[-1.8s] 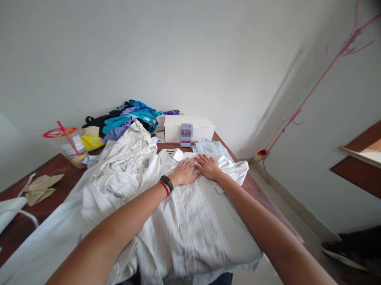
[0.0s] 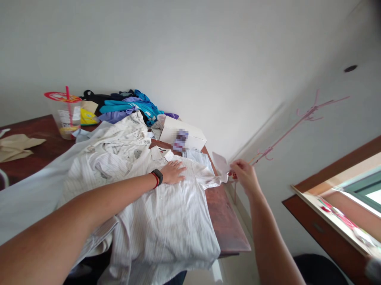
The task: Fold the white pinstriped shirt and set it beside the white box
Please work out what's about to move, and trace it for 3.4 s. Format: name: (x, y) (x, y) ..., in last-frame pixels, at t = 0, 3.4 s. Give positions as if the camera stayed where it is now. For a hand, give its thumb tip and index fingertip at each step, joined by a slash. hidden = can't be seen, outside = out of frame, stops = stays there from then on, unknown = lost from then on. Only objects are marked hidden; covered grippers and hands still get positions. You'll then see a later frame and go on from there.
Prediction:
left hand: (185, 178)/(186, 169) (161, 173)/(173, 168)
right hand: (230, 166)/(231, 168) (190, 203)/(186, 193)

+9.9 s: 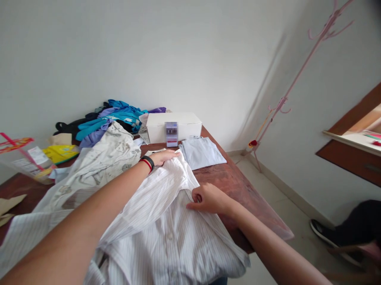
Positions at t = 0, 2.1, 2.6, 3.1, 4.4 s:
white pinstriped shirt: (167, 218) (161, 229) (159, 227) (164, 232) (164, 229)
right hand: (189, 208)/(199, 207) outside outside (232, 278)/(240, 284) (175, 175)/(170, 169)

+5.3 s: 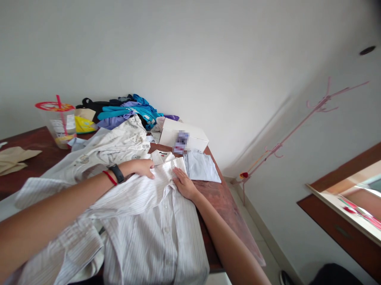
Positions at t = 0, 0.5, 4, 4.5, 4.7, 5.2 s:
right hand: (173, 178)/(172, 169) (165, 186)/(170, 168) unknown

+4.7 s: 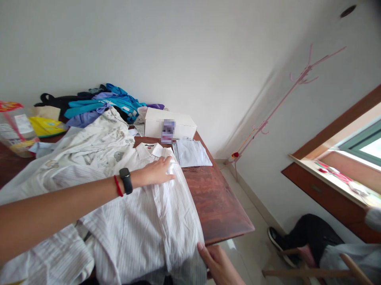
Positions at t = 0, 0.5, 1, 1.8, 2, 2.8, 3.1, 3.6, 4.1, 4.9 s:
white pinstriped shirt: (146, 215) (144, 211) (147, 214) (169, 207) (167, 206) (164, 201) (168, 202) stops
left hand: (175, 173)/(172, 158) (157, 177)/(159, 171) unknown
right hand: (199, 242)/(205, 265) (197, 252)/(200, 267) (205, 250)/(215, 268) (230, 198)/(230, 204) (234, 196)/(236, 205) (222, 177)/(233, 183) (223, 178)/(236, 185) (231, 178)/(234, 183) (223, 179)/(224, 175) (192, 181)/(192, 170)

